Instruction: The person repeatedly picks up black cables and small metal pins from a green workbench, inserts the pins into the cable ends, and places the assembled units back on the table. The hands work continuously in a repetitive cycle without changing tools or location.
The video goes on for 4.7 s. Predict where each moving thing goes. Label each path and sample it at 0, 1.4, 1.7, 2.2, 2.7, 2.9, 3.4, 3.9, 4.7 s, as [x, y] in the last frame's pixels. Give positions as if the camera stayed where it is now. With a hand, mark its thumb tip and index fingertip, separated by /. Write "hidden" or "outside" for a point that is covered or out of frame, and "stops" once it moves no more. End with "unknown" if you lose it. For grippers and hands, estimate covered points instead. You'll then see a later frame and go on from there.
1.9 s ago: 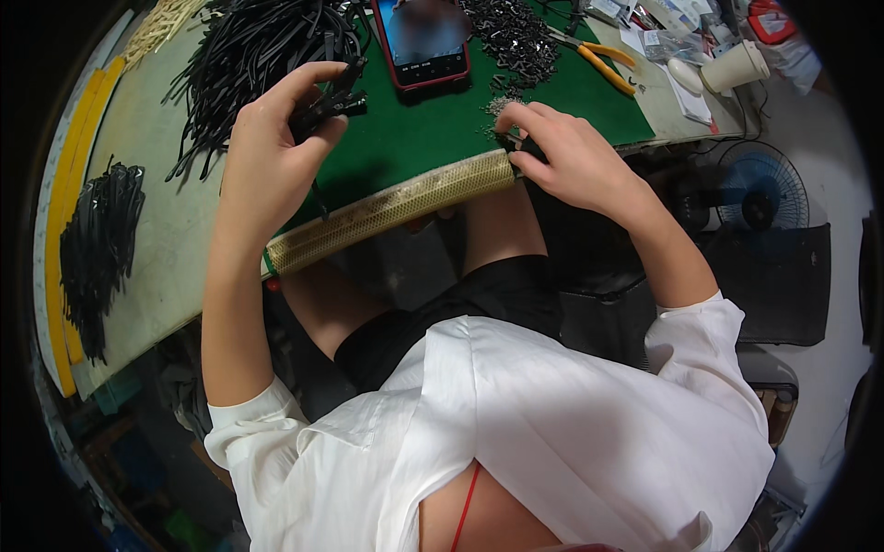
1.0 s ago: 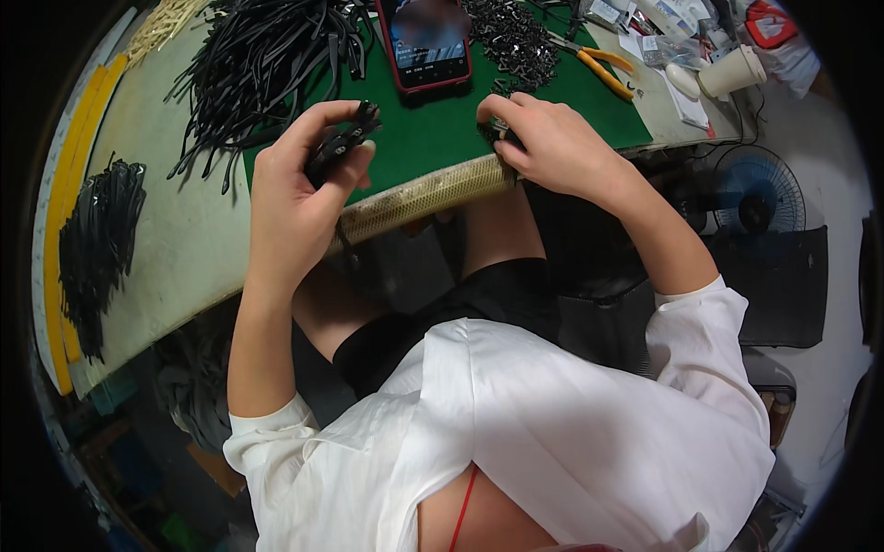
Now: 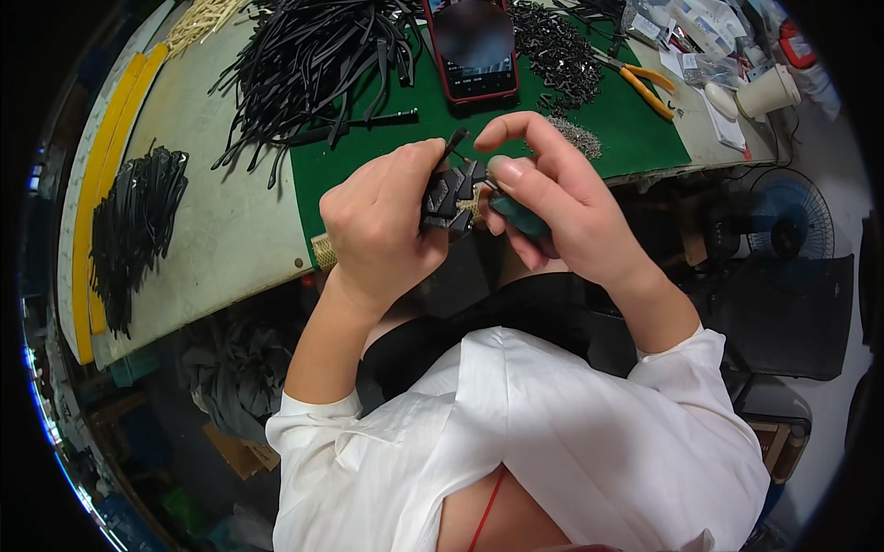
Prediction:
bundle of black plastic strips: [447, 196] [360, 111] [346, 104] [372, 127] [379, 135] [382, 142] [434, 179] [446, 197] [379, 115]
green-handled screwdriver: [514, 210] [558, 189] [598, 167] [588, 176] [579, 175] [563, 175] [530, 184] [511, 205] [572, 181]
left hand: [426, 189]/[441, 145] [341, 128]/[331, 119] [338, 106]/[331, 95] [406, 131]/[407, 133] [413, 142]/[413, 113] [415, 154]/[416, 122] [427, 173]/[434, 125] [426, 195]/[442, 140] [369, 129]/[350, 119]
right hand: [495, 167]/[480, 154] [534, 200]/[542, 153] [585, 174]/[585, 139] [585, 186]/[572, 161] [577, 182]/[564, 157] [561, 182]/[543, 159] [509, 189]/[485, 146] [492, 168]/[475, 152] [548, 185]/[560, 131]

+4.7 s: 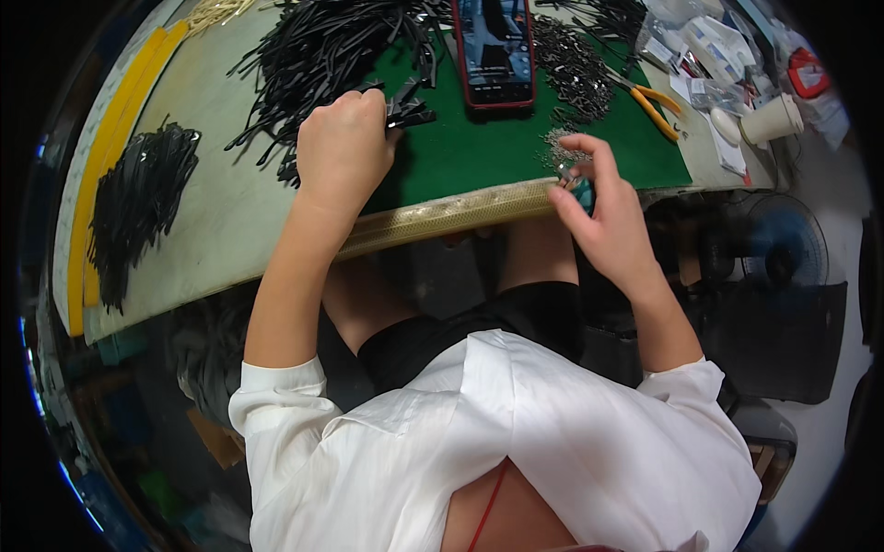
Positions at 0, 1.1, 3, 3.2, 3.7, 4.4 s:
bundle of black plastic strips: [395, 113] [388, 119] [399, 93] [402, 74] [379, 49] [410, 160]
green-handled screwdriver: [577, 190] [568, 179] [576, 165] [577, 178] [566, 176] [552, 170]
left hand: [384, 126]/[367, 115] [428, 121]/[423, 96] [395, 101]/[387, 89] [387, 80]/[379, 74] [400, 60]/[396, 34] [430, 160]/[425, 127]
right hand: [554, 193]/[569, 143] [559, 187]/[555, 164] [562, 172]/[570, 134] [573, 185]/[567, 157] [563, 185]/[552, 164] [537, 177]/[516, 144]

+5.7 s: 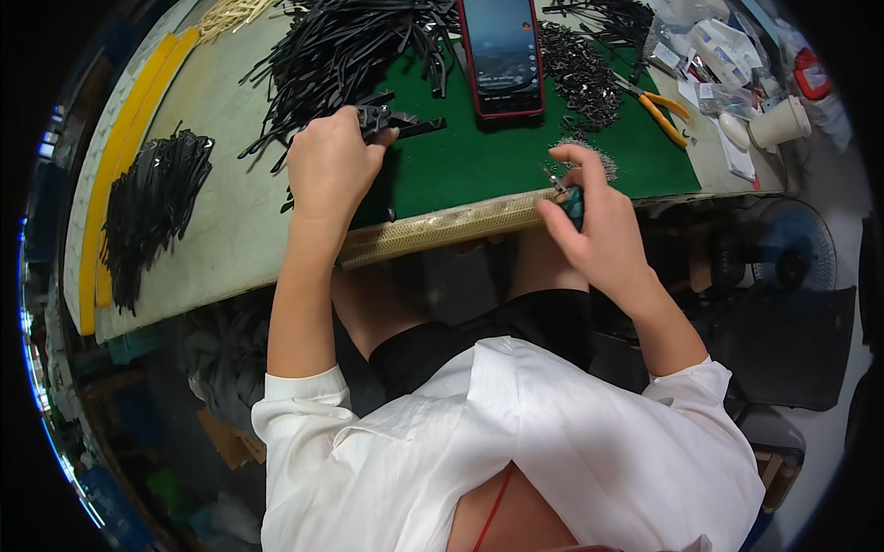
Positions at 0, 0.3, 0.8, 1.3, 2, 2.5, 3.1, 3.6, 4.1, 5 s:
bundle of black plastic strips: [373, 121] [378, 119] [392, 140] [394, 146] [461, 203] [453, 202] [327, 146] [347, 130] [384, 151] [463, 202]
green-handled screwdriver: [569, 201] [586, 182] [577, 185] [563, 178] [528, 201] [505, 195] [595, 194] [580, 184] [571, 176] [530, 217]
left hand: [374, 136]/[352, 131] [389, 130]/[367, 119] [419, 151]/[419, 135] [422, 155]/[418, 127] [451, 200]/[463, 150] [435, 201]/[449, 155] [300, 156]/[314, 138] [357, 131]/[364, 103] [430, 159]/[424, 124] [450, 189]/[466, 141]
right hand: [543, 204]/[560, 152] [583, 193]/[579, 163] [572, 192]/[566, 172] [561, 184]/[552, 163] [511, 201]/[486, 163] [487, 193]/[495, 145] [572, 195]/[584, 153] [577, 191]/[571, 169] [572, 183]/[561, 161] [519, 174]/[493, 163]

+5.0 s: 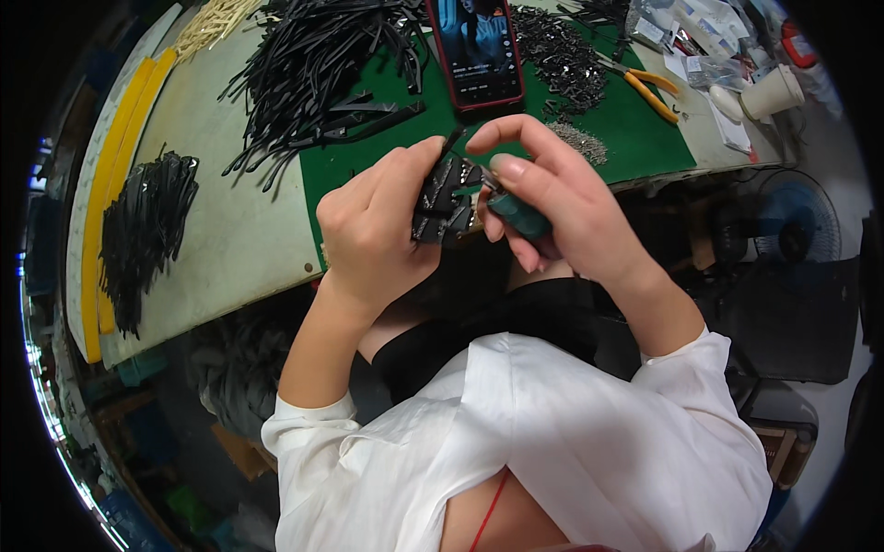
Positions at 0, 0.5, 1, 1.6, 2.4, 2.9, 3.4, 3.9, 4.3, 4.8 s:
bundle of black plastic strips: [443, 199] [426, 148] [382, 108] [370, 166] [390, 160] [432, 185] [449, 206] [450, 152] [386, 89] [370, 73]
green-handled screwdriver: [514, 210] [504, 191] [591, 163] [592, 178] [570, 171] [546, 181] [521, 219] [501, 181] [544, 181] [581, 171]
left hand: [429, 186]/[439, 135] [405, 167]/[412, 131] [396, 114]/[377, 98] [416, 179]/[414, 157] [421, 172]/[419, 138] [426, 183]/[432, 135] [431, 193]/[443, 142] [428, 165]/[436, 130] [366, 100]/[372, 74] [365, 82]/[368, 57]
right hand: [497, 165]/[471, 155] [479, 204]/[492, 137] [578, 169]/[577, 135] [589, 189]/[575, 151] [571, 178]/[562, 156] [536, 183]/[517, 149] [503, 176]/[474, 163] [483, 183]/[490, 125] [517, 188]/[517, 149] [578, 178]/[571, 152]

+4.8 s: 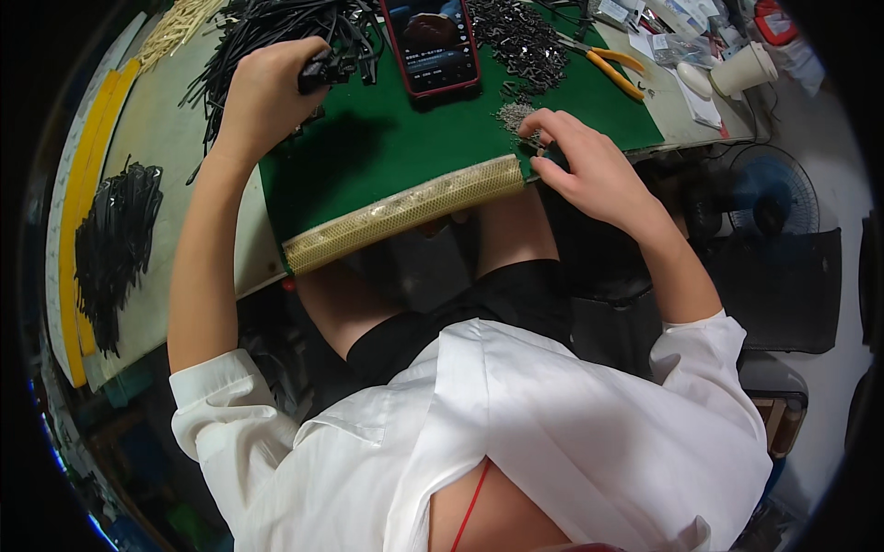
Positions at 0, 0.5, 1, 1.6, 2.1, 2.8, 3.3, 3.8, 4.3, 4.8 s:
bundle of black plastic strips: [323, 69] [306, 54] [342, 147] [408, 196] [405, 187] [409, 186] [263, 150] [283, 145] [313, 152] [326, 134]
green-handled screwdriver: [543, 152] [541, 153] [531, 146] [487, 198] [487, 201] [463, 182] [527, 178] [543, 150] [544, 160] [554, 155]
left hand: [318, 78]/[321, 53] [354, 65]/[347, 54] [382, 158]/[376, 116] [404, 182]/[397, 135] [401, 181]/[397, 136] [385, 189]/[393, 145] [254, 163]/[253, 137] [295, 164]/[294, 143] [347, 169]/[343, 150] [377, 147]/[371, 123]
right hand: [540, 160]/[531, 134] [537, 161]/[529, 138] [529, 156]/[512, 130] [465, 186]/[429, 142] [466, 182]/[429, 138] [440, 174]/[441, 136] [503, 182]/[508, 138] [539, 157]/[530, 130] [542, 166]/[526, 135] [552, 159]/[540, 139]

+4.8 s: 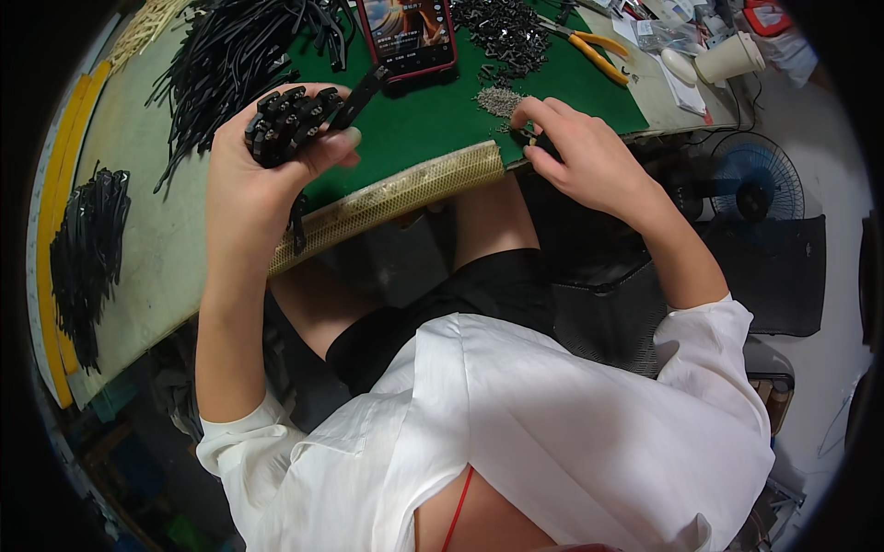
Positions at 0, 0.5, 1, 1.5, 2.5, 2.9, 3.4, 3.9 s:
bundle of black plastic strips: [290, 124] [294, 111] [293, 111] [356, 159] [318, 138] [244, 125] [255, 132] [210, 142]
green-handled screwdriver: [536, 141] [530, 139] [524, 133] [494, 148] [428, 170] [491, 166] [553, 129] [538, 135]
left hand: [346, 136]/[339, 110] [344, 120]/[337, 80] [346, 119]/[337, 63] [372, 147]/[362, 104] [307, 157]/[303, 118] [243, 142]/[227, 134] [235, 156]/[233, 141] [241, 155]/[237, 127]
right hand: [534, 145]/[521, 125] [527, 144]/[518, 122] [522, 142]/[509, 120] [479, 158]/[450, 119] [408, 181]/[413, 113] [459, 177]/[465, 121] [531, 134]/[538, 98] [536, 149]/[525, 123]

